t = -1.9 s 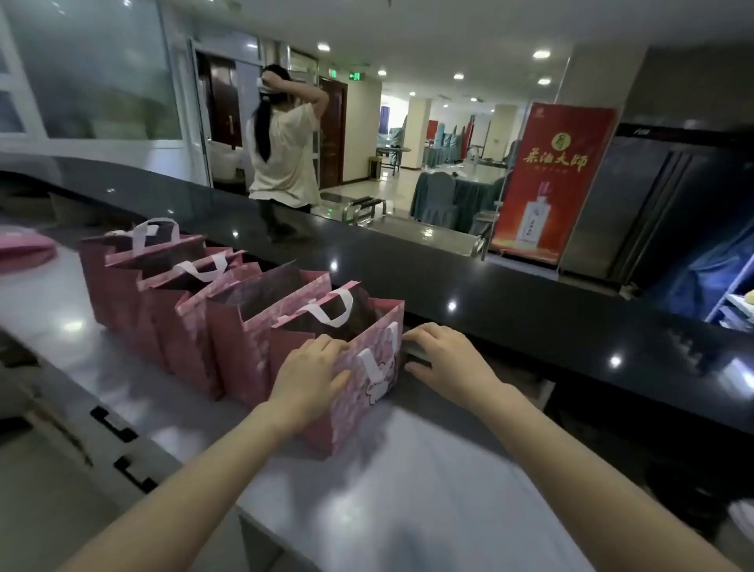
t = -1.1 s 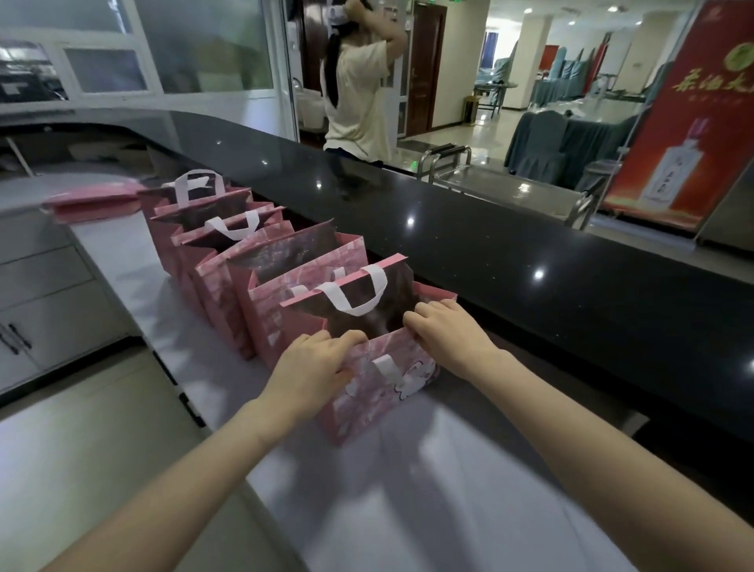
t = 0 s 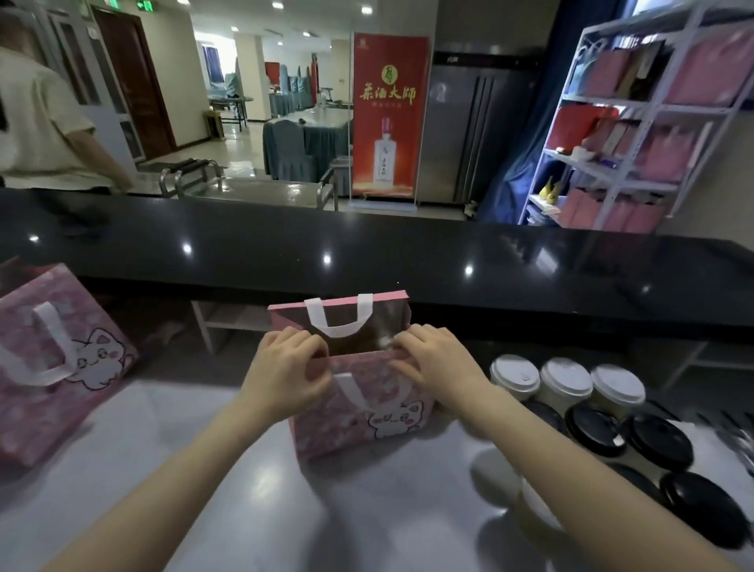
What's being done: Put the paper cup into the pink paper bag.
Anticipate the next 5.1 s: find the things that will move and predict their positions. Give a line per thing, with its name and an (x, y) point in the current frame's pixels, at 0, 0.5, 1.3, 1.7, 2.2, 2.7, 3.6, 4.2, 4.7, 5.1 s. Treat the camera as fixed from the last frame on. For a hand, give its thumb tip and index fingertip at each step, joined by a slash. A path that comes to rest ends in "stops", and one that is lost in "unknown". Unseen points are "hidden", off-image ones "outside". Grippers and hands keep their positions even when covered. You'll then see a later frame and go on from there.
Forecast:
pink paper bag with cat print: (353, 383) (370, 382) (361, 385) (358, 394) (361, 414) (371, 414) (369, 415) (374, 403) (381, 408) (373, 403)
paper cup with black lid: (443, 379) (457, 380) (478, 331) (388, 375) (397, 439) (334, 406) (335, 429) (351, 408) stops
paper cup with white lid: (537, 509) (537, 509) (537, 509) (537, 509) (537, 509) (537, 509) (537, 509) (537, 509) (544, 509) (520, 452)
left hand: (331, 370)/(323, 362) (337, 338)/(337, 309) (356, 385)/(349, 323) (353, 418)/(350, 339) (335, 438)/(342, 346) (332, 465)/(335, 347) (338, 456)/(332, 342) (385, 424)/(393, 344) (402, 413)/(397, 345) (366, 397)/(361, 345)
right hand: (391, 360)/(394, 346) (453, 376)/(447, 340) (485, 353)/(475, 301) (392, 400)/(377, 334) (395, 468)/(379, 398) (336, 428)/(325, 364) (340, 450)/(317, 412) (431, 436)/(429, 425) (535, 522)/(522, 456) (528, 478)/(506, 408)

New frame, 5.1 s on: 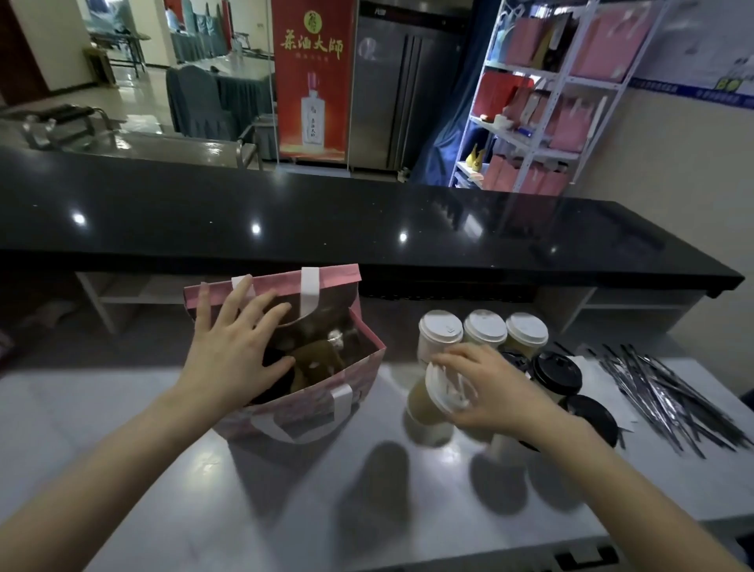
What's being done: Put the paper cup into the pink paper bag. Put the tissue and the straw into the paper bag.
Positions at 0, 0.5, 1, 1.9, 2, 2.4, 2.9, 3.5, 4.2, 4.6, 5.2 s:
pink paper bag with cat print: (300, 366) (309, 369) (315, 372) (324, 371) (323, 370) (322, 367) (332, 368) (334, 368) (249, 379) stops
paper cup with white lid: (441, 394) (330, 314) (331, 392) (314, 368) (314, 366) (311, 366) (311, 363) (297, 340) hidden hidden hidden
white tissue: (601, 389) (601, 389) (601, 389) (601, 389) (601, 389) (601, 389) (601, 389) (601, 389) (601, 389) (601, 389) (617, 399)
left hand: (292, 360)/(284, 308) (300, 371)/(290, 305) (271, 389)/(283, 310) (283, 403)/(267, 303) (278, 398)/(266, 301) (284, 391)/(267, 294) (280, 383)/(269, 289) (273, 366)/(277, 347) (449, 325)/(453, 320) (622, 357)/(616, 350) (584, 380)/(585, 366)
right hand: (449, 417)/(430, 356) (350, 341)/(322, 265) (337, 406)/(311, 352) (328, 377)/(311, 337) (327, 378)/(310, 338) (321, 378)/(305, 335) (309, 373)/(306, 331) (368, 350)/(363, 345) (499, 338)/(498, 333) (645, 375)/(635, 362) (612, 388)/(597, 372)

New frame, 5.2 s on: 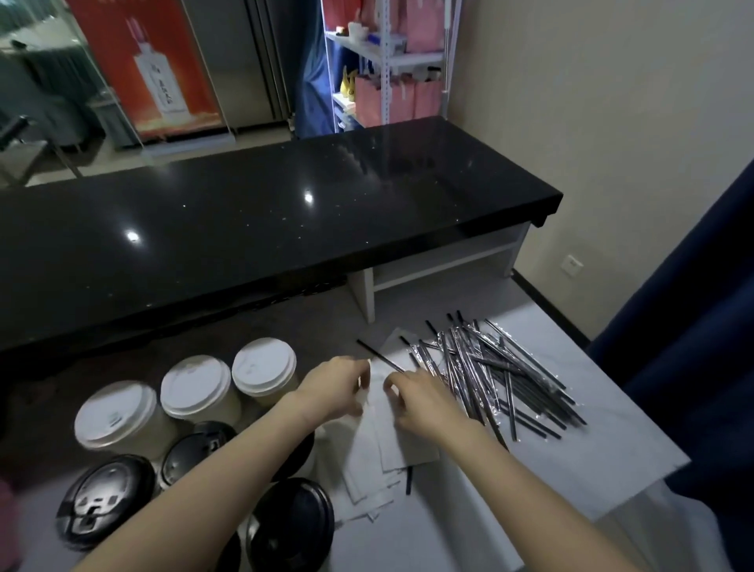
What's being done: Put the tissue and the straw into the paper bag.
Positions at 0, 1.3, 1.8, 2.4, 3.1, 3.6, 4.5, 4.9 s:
pink paper bag with cat print: (7, 525) (7, 525) (17, 491) outside outside stops
white tissue: (398, 427) outside outside outside hidden hidden hidden hidden
wrapped black straw: hidden hidden hidden hidden hidden (456, 421) (453, 372) (186, 380)
left hand: (358, 408)/(363, 384) outside outside outside (137, 412)/(130, 413) (438, 396)/(446, 382) (428, 363)/(435, 354) (173, 392)/(175, 373)
right hand: (402, 404)/(387, 383) outside outside outside (272, 402)/(273, 396) (461, 424)/(482, 412) (487, 390)/(486, 389) (231, 388)/(213, 370)

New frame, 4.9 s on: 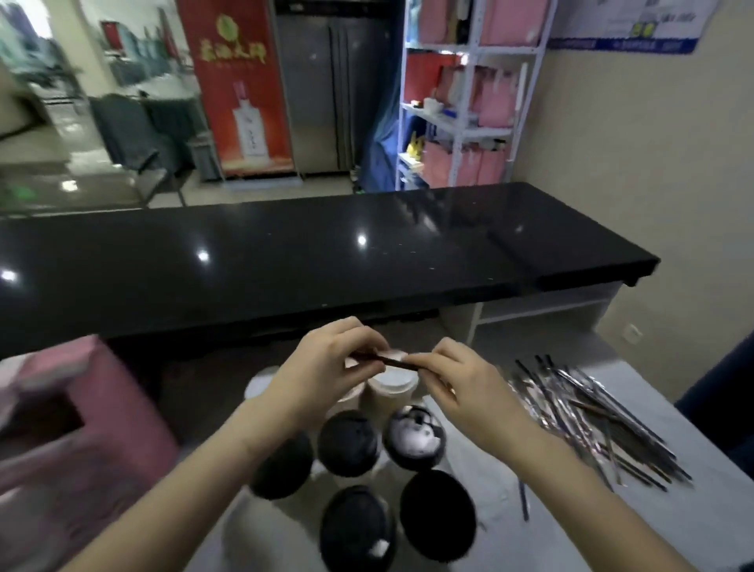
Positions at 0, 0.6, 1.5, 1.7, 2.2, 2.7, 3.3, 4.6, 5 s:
pink paper bag with cat print: (73, 448) (73, 448) (73, 459) (87, 456) (83, 462) (87, 476) (83, 482) (87, 491) (79, 491)
wrapped black straw: (389, 361) outside hidden hidden hidden hidden hidden hidden hidden
left hand: (381, 368)/(385, 353) outside outside outside outside outside outside outside outside
right hand: (421, 373)/(404, 357) outside outside outside/(9, 359) outside/(5, 351) (48, 417)/(23, 394) (81, 430)/(42, 407) (51, 418)/(46, 420) outside

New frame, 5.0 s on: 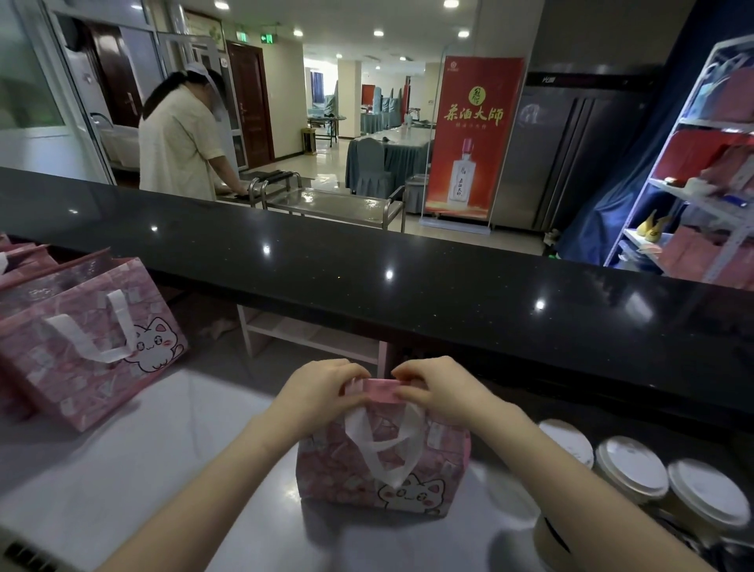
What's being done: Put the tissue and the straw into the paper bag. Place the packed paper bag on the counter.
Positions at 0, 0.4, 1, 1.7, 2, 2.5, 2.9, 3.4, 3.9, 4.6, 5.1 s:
pink paper bag with cat print: (383, 448) (379, 450) (382, 447) (329, 461) (325, 461) (316, 475) (298, 452) (414, 278) (540, 282) (524, 255) (514, 257)
left hand: (374, 394)/(371, 375) (368, 389)/(366, 388) (353, 386)/(351, 368) (265, 427)/(252, 445) (300, 491)/(289, 496) outside/(264, 495) (307, 568)/(252, 485) (411, 356)/(378, 275) (543, 317)/(511, 260) (491, 297)/(480, 253) (197, 353)/(204, 344)
right hand: (391, 387)/(389, 375) (394, 385)/(388, 385) (421, 386)/(418, 383) (388, 392)/(390, 354) (338, 483)/(339, 436) outside/(351, 496) (327, 553)/(335, 454) (446, 361)/(464, 281) (552, 327)/(578, 276) (546, 287)/(573, 244) (324, 333)/(310, 318)

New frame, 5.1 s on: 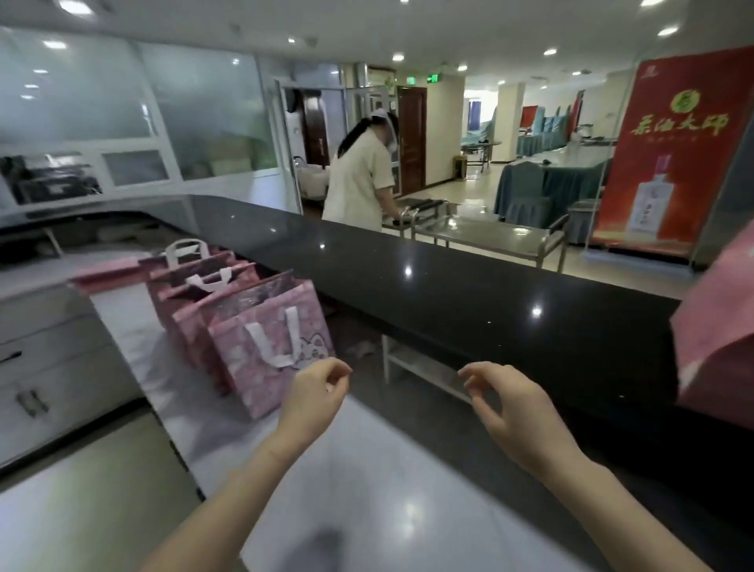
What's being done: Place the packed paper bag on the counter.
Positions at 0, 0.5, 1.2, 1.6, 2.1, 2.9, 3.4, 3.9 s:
pink paper bag with cat print: (271, 344) (260, 342) (291, 369) (416, 433) outside outside outside outside
left hand: (344, 382)/(351, 376) (242, 332)/(233, 305) (251, 377)/(254, 372) (372, 464)/(375, 458) (504, 542)/(515, 546) (559, 520)/(583, 458) outside/(604, 505) outside/(586, 501)
right hand: (472, 396)/(459, 374) (273, 334)/(265, 309) (307, 365)/(305, 366) (441, 461)/(439, 458) outside outside outside outside

